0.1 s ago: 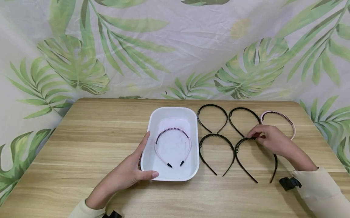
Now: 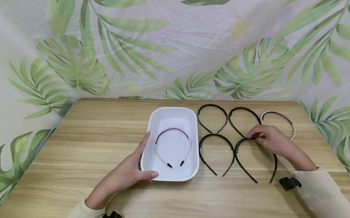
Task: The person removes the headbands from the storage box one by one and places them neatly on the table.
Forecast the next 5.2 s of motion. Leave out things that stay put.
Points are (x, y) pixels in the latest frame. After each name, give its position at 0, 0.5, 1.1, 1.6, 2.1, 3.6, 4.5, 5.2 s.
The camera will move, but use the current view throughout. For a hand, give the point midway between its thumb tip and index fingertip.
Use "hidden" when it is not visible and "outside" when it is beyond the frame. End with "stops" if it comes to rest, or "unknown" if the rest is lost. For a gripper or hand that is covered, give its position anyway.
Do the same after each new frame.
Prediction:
right hand: (244, 138) (244, 138) (243, 135) (234, 131) (215, 127) (173, 125) (168, 126) (170, 126)

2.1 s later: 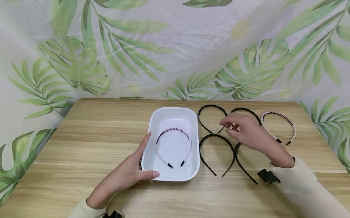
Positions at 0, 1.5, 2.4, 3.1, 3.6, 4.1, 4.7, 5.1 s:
right hand: (216, 127) (174, 125) (169, 126) (171, 127) (172, 128) (172, 128) (170, 127) (169, 125)

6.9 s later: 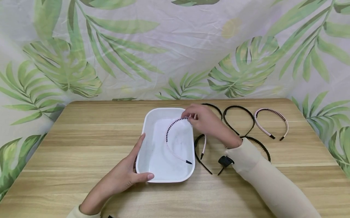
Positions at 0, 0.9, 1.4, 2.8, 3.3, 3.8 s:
pink headband with black tips: (186, 139) (201, 137) (211, 137) (231, 138) (257, 140) (278, 148)
right hand: (178, 118) (193, 117) (203, 117) (221, 119) (244, 122) (263, 129)

